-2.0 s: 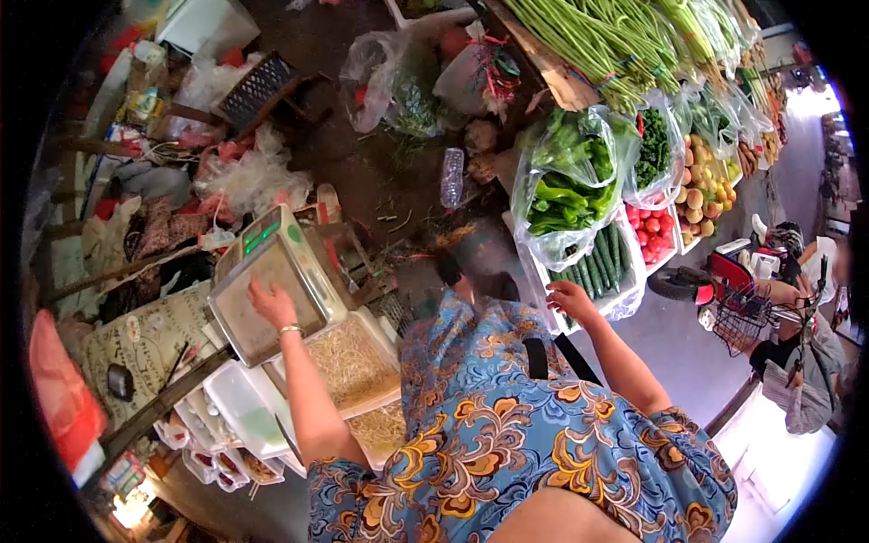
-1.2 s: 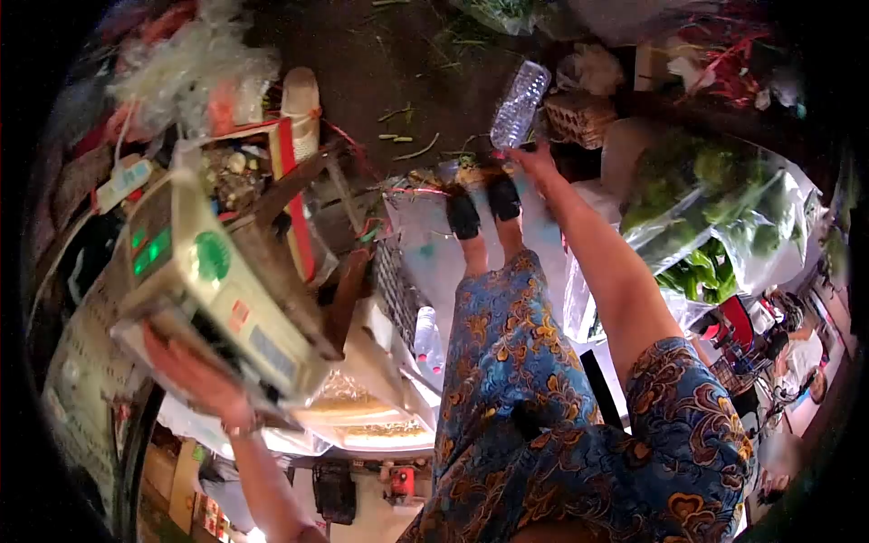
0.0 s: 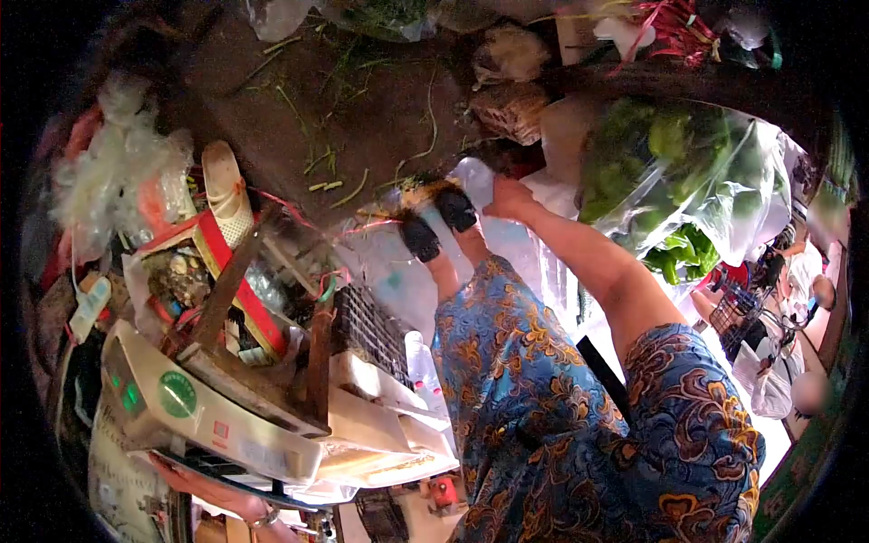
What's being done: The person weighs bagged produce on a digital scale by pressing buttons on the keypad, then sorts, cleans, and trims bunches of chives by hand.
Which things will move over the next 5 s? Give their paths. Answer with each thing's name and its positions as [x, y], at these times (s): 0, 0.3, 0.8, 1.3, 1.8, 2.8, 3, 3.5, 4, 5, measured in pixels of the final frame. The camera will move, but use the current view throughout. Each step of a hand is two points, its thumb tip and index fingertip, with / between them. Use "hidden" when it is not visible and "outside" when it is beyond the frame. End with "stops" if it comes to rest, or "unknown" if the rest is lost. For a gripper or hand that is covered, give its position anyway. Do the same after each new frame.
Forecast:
clear plastic bottle with red cap: [475, 181] [485, 159] [499, 189] [594, 339] [659, 411] [618, 529] outside outside outside outside
right hand: [483, 216]/[490, 188] [507, 181]/[503, 151] [479, 217]/[474, 192] [543, 364]/[549, 339] [626, 442]/[636, 432] [620, 518]/[644, 512] [601, 538]/[606, 536] outside outside [523, 530]/[514, 538]

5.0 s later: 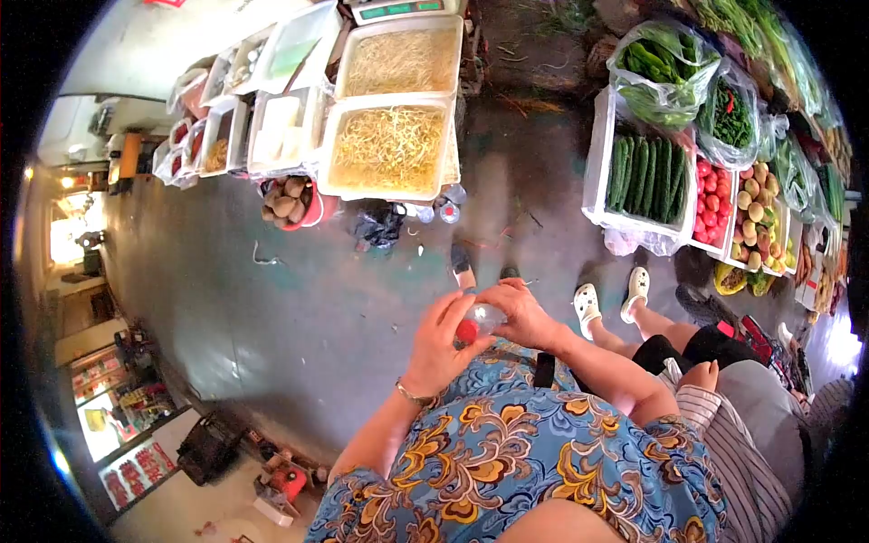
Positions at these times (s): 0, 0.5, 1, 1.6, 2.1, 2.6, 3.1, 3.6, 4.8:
clear plastic bottle with red cap: [475, 323] [429, 269] [396, 228] hidden hidden hidden hidden hidden hidden
left hand: [486, 334]/[472, 302] [433, 285]/[426, 274] [391, 244]/[389, 235] [375, 269]/[373, 247] [361, 282]/[363, 273] [372, 258]/[368, 265] [429, 254]/[432, 249] [449, 231]/[450, 227] [551, 90]/[552, 92]
right hand: [490, 330]/[476, 297] [488, 304]/[484, 272] [484, 317]/[487, 307] [474, 297]/[476, 286] [498, 305]/[503, 295] [527, 306]/[540, 290] [576, 305]/[577, 293] [626, 282]/[623, 273] [648, 140]/[641, 150]

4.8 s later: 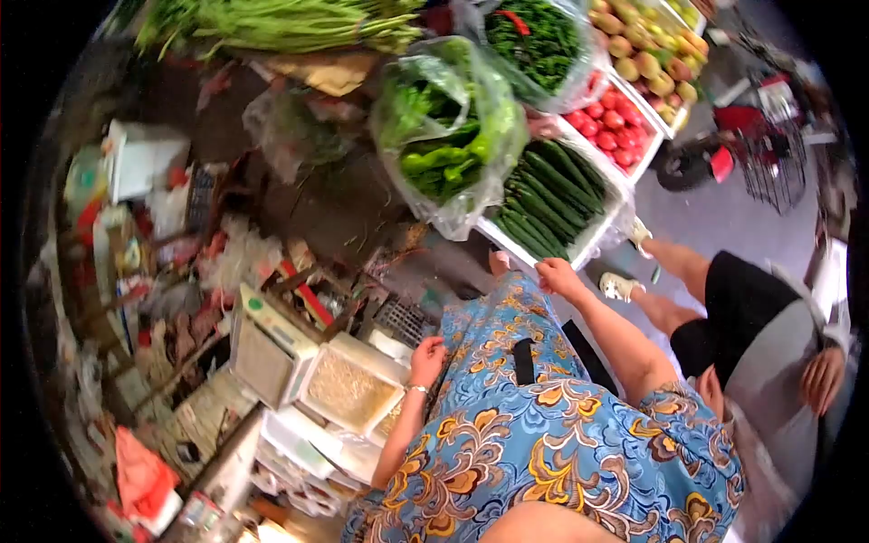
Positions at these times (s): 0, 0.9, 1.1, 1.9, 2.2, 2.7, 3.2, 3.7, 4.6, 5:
left hand: [443, 348]/[443, 340] [253, 349]/[237, 340] [255, 349]/[243, 339] [256, 352]/[242, 340] [256, 355]/[242, 342] [257, 354]/[243, 341] [265, 359]/[245, 342] [265, 364]/[258, 349] [183, 275]/[188, 276] [143, 203]/[141, 210]
right hand: [534, 265]/[539, 277] [321, 252]/[317, 236] [245, 182]/[223, 170] [241, 105]/[217, 90] [242, 107]/[216, 93] [242, 104]/[218, 89] [239, 103]/[217, 87] [254, 99]/[232, 81] [233, 111]/[220, 78] [203, 213]/[210, 194]

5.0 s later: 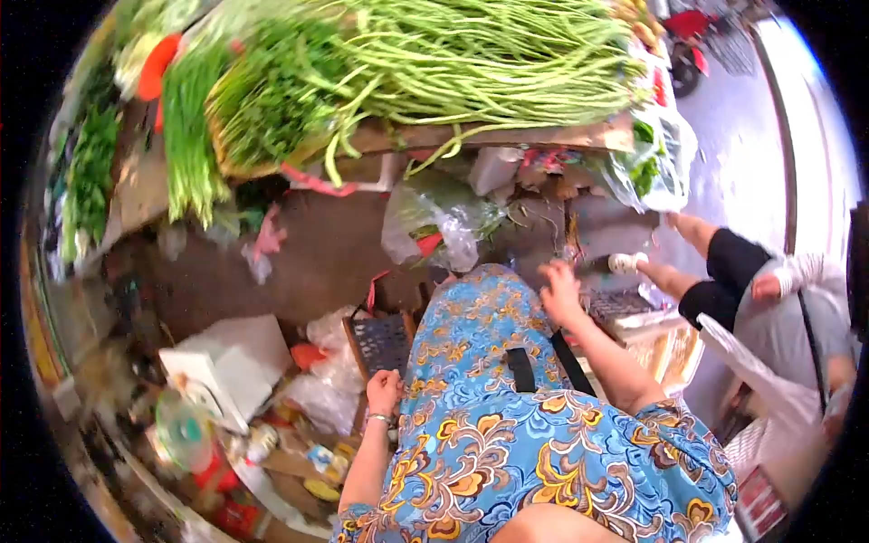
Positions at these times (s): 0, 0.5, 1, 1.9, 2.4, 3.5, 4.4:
thin translucent plastic bag: hidden hidden hidden [511, 231] [483, 275] [491, 331] [498, 332]
left hand: [396, 371]/[399, 379] [460, 323]/[461, 321] [487, 178]/[477, 176] [511, 207]/[495, 202] [476, 303]/[473, 298] [464, 318]/[466, 320] [488, 329]/[486, 329]
right hand: [545, 292]/[543, 269] [561, 302]/[564, 293] [499, 261]/[503, 253] [500, 276]/[504, 269] [503, 310]/[518, 300] [499, 337]/[502, 334] [494, 339]/[501, 342]

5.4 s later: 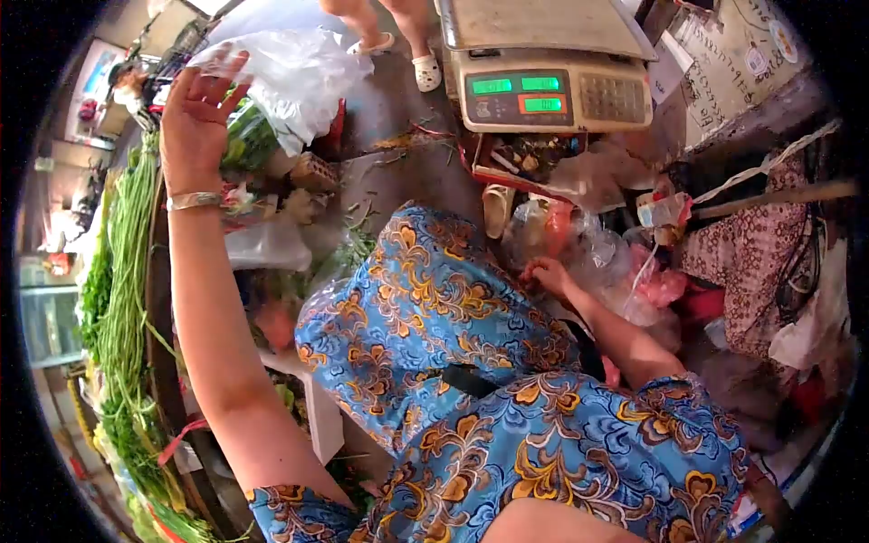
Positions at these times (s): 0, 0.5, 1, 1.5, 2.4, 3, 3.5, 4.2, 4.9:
thin translucent plastic bag: [296, 76] [307, 55] hidden hidden hidden hidden [300, 20] stops
left hand: [188, 68]/[214, 50] [203, 58]/[227, 42] [291, 228]/[292, 217] [371, 368]/[363, 363] [379, 355]/[338, 324] [333, 368]/[306, 348] [308, 404]/[307, 398] [271, 470]/[275, 464] [374, 396]/[351, 376]
right hand: [524, 268]/[521, 273] [529, 269]/[524, 276] [529, 266]/[524, 268] [484, 240]/[474, 226] [519, 223]/[508, 211] [470, 237]/[468, 234] [394, 259]/[387, 251] [423, 260]/[415, 271] [420, 343]/[391, 330]

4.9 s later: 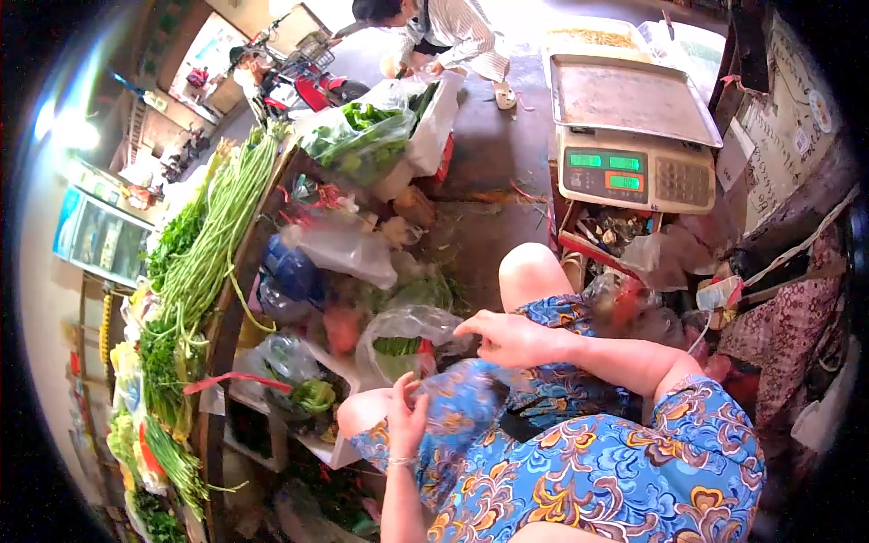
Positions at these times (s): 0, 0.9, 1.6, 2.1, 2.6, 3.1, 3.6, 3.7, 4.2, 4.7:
left hand: [426, 397]/[412, 375] [480, 273]/[476, 273] [482, 256]/[483, 254] [493, 247]/[493, 247] [493, 249]/[493, 251] [501, 248]/[502, 250] [499, 263]/[496, 257] [499, 264]/[495, 255] [515, 268]/[511, 261] [512, 260]/[506, 247]
right hand: [484, 351]/[464, 335] [363, 284]/[364, 286] [366, 264]/[369, 267] [364, 257]/[368, 259] [368, 257]/[369, 258] [369, 265]/[371, 266] [378, 265]/[380, 267] [380, 263]/[382, 266] [380, 278]/[380, 280] [377, 282]/[384, 286]

